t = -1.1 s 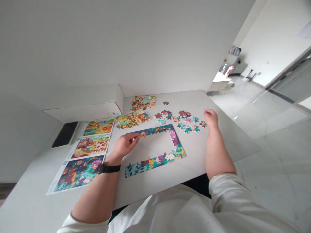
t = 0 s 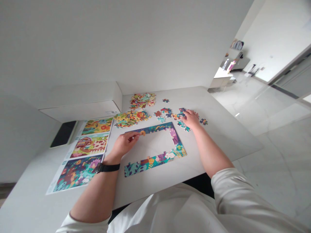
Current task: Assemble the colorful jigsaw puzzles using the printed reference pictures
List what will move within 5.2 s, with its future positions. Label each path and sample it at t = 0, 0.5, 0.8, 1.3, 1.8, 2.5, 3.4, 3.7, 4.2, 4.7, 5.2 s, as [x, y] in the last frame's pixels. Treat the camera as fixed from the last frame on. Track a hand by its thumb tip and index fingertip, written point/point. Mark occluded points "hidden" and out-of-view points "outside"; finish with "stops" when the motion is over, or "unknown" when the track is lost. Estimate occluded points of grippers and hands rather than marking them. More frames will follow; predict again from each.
dark purple puzzle piece: [183, 110] [184, 114] [186, 116] [185, 116] [172, 117] [142, 132] [130, 137] [130, 138] [134, 134] [136, 137] [137, 136]
left hand: [138, 136]/[140, 136] [138, 135]/[139, 135] [136, 135]/[138, 134] [120, 127]/[123, 126] [124, 127]/[125, 125] [140, 134]/[139, 135] [131, 136]/[132, 133] [134, 143]/[135, 137] [131, 134]/[133, 131] [134, 134]/[134, 129] [137, 141]/[136, 135]
right hand: [182, 117]/[182, 113] [184, 116]/[184, 113] [185, 117]/[185, 115] [186, 118]/[183, 113] [174, 118]/[172, 110] [146, 132]/[143, 127] [146, 136]/[142, 134] [146, 136]/[142, 136] [145, 137]/[138, 131] [143, 139]/[134, 134] [143, 138]/[137, 133]

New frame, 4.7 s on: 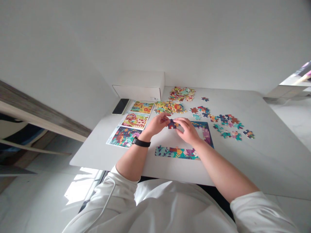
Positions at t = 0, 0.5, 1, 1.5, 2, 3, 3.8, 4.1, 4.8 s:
dark purple puzzle piece: [172, 124] [172, 123] [162, 124] [162, 125] [162, 125] [165, 123] stops
left hand: [171, 121]/[171, 117] [172, 128]/[173, 122] [160, 127]/[163, 122] [162, 130]/[163, 123] [162, 129]/[163, 125] [167, 122]/[170, 119] [164, 121]/[166, 112] [162, 121]/[164, 110] [161, 119]/[163, 109]
right hand: [177, 128]/[171, 121] [177, 128]/[173, 122] [179, 126]/[175, 121] [179, 126]/[174, 122] [178, 127]/[173, 124] [178, 128]/[175, 124] [203, 115]/[201, 111] [206, 113]/[206, 110] [200, 113]/[203, 109]

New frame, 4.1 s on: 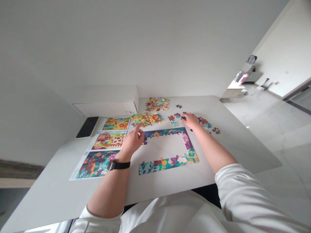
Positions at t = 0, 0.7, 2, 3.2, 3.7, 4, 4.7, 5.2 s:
red and teal puzzle piece: [177, 115] [178, 116] [158, 139] [156, 146] [149, 151] [143, 159] stops
left hand: [142, 135]/[143, 123] [140, 133]/[140, 122] [157, 139]/[154, 139] [156, 143]/[154, 141] [147, 148]/[145, 145] [140, 157]/[141, 154] [139, 159]/[141, 157] [142, 162]/[143, 155]
right hand: [183, 119]/[182, 116] [178, 119]/[179, 115] [161, 138]/[161, 134] [159, 145]/[157, 141] [155, 152]/[151, 147] [151, 158]/[144, 156] [150, 160]/[145, 159] [150, 162]/[146, 163]

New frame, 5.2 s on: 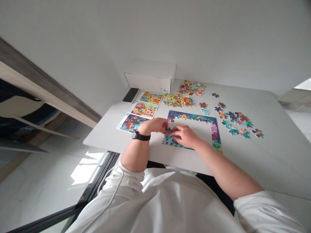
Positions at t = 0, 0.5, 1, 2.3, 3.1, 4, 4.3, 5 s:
left hand: [166, 135]/[167, 129] [171, 117]/[171, 118] [174, 118]/[174, 117] [180, 119]/[180, 118] [179, 119]/[179, 118] [196, 117]/[195, 115] [217, 120]/[221, 117] [233, 133]/[236, 126]
right hand: [173, 138]/[169, 137] [172, 137]/[169, 134] [174, 132]/[172, 130] [246, 129]/[242, 123] unknown

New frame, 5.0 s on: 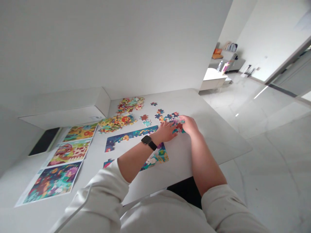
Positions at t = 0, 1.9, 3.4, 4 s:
dark red and navy puzzle piece: hidden [130, 124] [111, 149] [112, 155]
left hand: [176, 133]/[176, 126] [127, 127]/[126, 125] [107, 152]/[108, 146] [109, 156]/[107, 155]
right hand: [185, 124]/[178, 117] [183, 116]/[179, 113] [116, 153]/[110, 152] [118, 159]/[111, 157]

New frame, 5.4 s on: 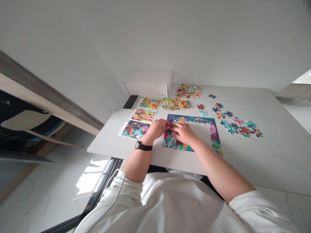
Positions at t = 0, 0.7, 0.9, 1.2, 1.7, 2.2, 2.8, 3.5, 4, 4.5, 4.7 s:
pink puzzle piece: [238, 120] [238, 120] [238, 120] [238, 120] [238, 120] [238, 120] [238, 120] [238, 120] [239, 122] [238, 113] [228, 108]
left hand: [167, 128]/[170, 125] [167, 127]/[171, 126] [167, 127]/[171, 126] [167, 129]/[171, 126] [169, 139]/[172, 120] [169, 138]/[172, 118] [187, 117]/[185, 113] [183, 119]/[183, 118] [184, 120]/[184, 118] [184, 120]/[185, 119] [188, 116]/[188, 115]
right hand: [173, 132]/[168, 130] [172, 133]/[168, 130] [172, 133]/[169, 130] [172, 135]/[169, 132] [206, 133]/[203, 120] [209, 145]/[207, 127] [203, 120]/[201, 113] [213, 118]/[211, 113] [234, 119]/[238, 121] [239, 113]/[241, 111] [230, 107]/[231, 107]

